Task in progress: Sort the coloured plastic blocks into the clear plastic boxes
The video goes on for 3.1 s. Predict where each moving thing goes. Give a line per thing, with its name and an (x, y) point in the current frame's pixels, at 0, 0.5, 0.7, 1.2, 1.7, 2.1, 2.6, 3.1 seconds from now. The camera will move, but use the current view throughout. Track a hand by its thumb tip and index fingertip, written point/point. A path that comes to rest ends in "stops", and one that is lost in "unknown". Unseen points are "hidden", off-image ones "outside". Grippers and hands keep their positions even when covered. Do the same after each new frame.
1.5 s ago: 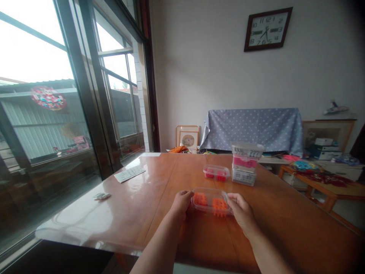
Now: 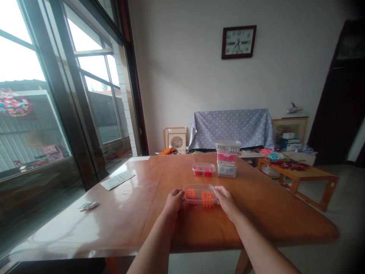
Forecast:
clear box of orange blocks: (200, 196) (199, 196) (200, 195) (197, 173) (198, 163) (201, 165) stops
clear lid of orange block box: (200, 190) (199, 189) (200, 189) (197, 168) (198, 159) (202, 160) stops
left hand: (186, 190)/(185, 194) (186, 193)/(183, 199) (186, 193)/(182, 198) (184, 174)/(184, 177) (188, 161)/(186, 163) (192, 160)/(190, 163) (191, 159)/(190, 161) unknown
right hand: (214, 190)/(213, 189) (217, 186)/(216, 189) (219, 183)/(218, 187) (222, 182)/(220, 188) (221, 182)/(218, 187) stops

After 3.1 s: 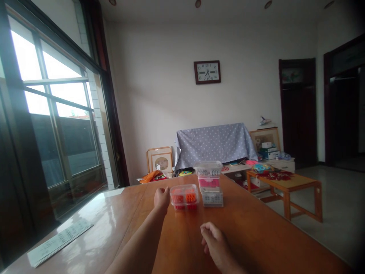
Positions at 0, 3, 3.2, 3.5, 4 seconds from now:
clear box for grey blocks: (208, 169) hidden (200, 170) (172, 222) (170, 239)
clear lid of grey block box: (208, 164) hidden (200, 163) (170, 213) (168, 231)
bunch of grey interlocking blocks: (208, 171) hidden (200, 172) (173, 226) (170, 243)

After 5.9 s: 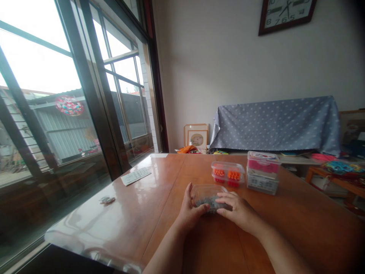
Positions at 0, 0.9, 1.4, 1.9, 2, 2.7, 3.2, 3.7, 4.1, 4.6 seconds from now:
clear box for grey blocks: (208, 199) (209, 197) (208, 195) (208, 198) (209, 198) (200, 192) (207, 190) (203, 181) (192, 183) (190, 183)
clear lid of grey block box: (208, 192) (207, 190) (207, 188) (225, 178) (226, 179) (222, 183) (227, 182) (229, 178) (224, 179) (225, 179)
bunch of grey interlocking blocks: (208, 203) (211, 200) (210, 199) (209, 199) (210, 199) (201, 192) (212, 202) (216, 209) (210, 224) (210, 224)
left hand: (208, 205)/(191, 184) (195, 195)/(190, 187) (204, 201)/(197, 193) (198, 195)/(191, 191) (196, 194)/(190, 195) (189, 190)/(188, 194) (204, 204)/(201, 199) (202, 201)/(194, 190) (190, 190)/(182, 187) unknown
right hand: (220, 211)/(216, 202) (226, 204)/(219, 190) (215, 209)/(214, 192) (228, 192)/(225, 190) (228, 192)/(226, 191) (224, 195)/(222, 193) (227, 192)/(225, 192) stops

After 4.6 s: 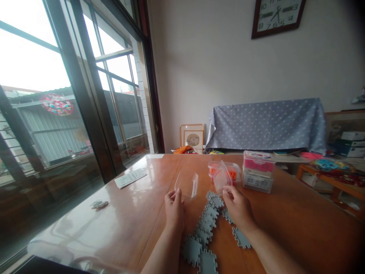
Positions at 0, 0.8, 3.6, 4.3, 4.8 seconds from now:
clear box for grey blocks: (187, 184) (185, 184) hidden (159, 183) (159, 183)
clear lid of grey block box: (222, 179) (215, 181) (179, 187) stops
bunch of grey interlocking blocks: (208, 225) (208, 225) (208, 225) (211, 210) (219, 201)
right hand: (225, 193)/(223, 190) (226, 189)/(223, 188) (226, 189)/(224, 188) (218, 205)/(215, 194) (228, 193)/(227, 186)

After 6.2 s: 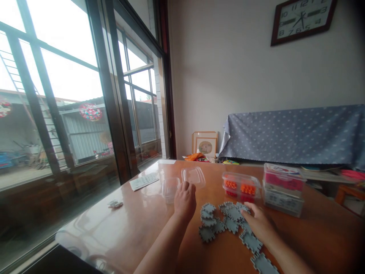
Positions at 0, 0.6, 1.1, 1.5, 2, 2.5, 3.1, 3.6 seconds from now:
clear lid of grey block box: (193, 177) (172, 185) stops
bunch of grey interlocking blocks: (225, 218) (224, 219) (227, 221) (228, 218) (227, 210) (228, 211) (227, 215) (224, 211)
left hand: (192, 191)/(194, 192) (172, 194)/(174, 194) (196, 198)/(193, 195) (229, 240)/(220, 208) (215, 204)/(218, 201) (212, 195)/(211, 192) (213, 203)/(213, 197) (214, 201)/(213, 197)
right hand: (243, 210)/(244, 204) (242, 210)/(242, 206) (243, 209)/(245, 204) (231, 231)/(232, 206) (234, 207)/(234, 197) (247, 201)/(243, 193) (233, 233)/(235, 208) (228, 208)/(229, 197)

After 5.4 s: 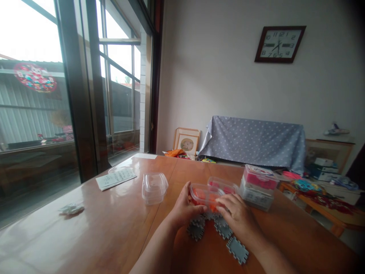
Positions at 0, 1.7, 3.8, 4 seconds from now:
clear lid of orange block box: (206, 193) hidden (213, 185) (217, 185)
left hand: (206, 208)/(190, 182) (204, 212)/(186, 180) (195, 198)/(190, 190) (199, 201)/(191, 184)

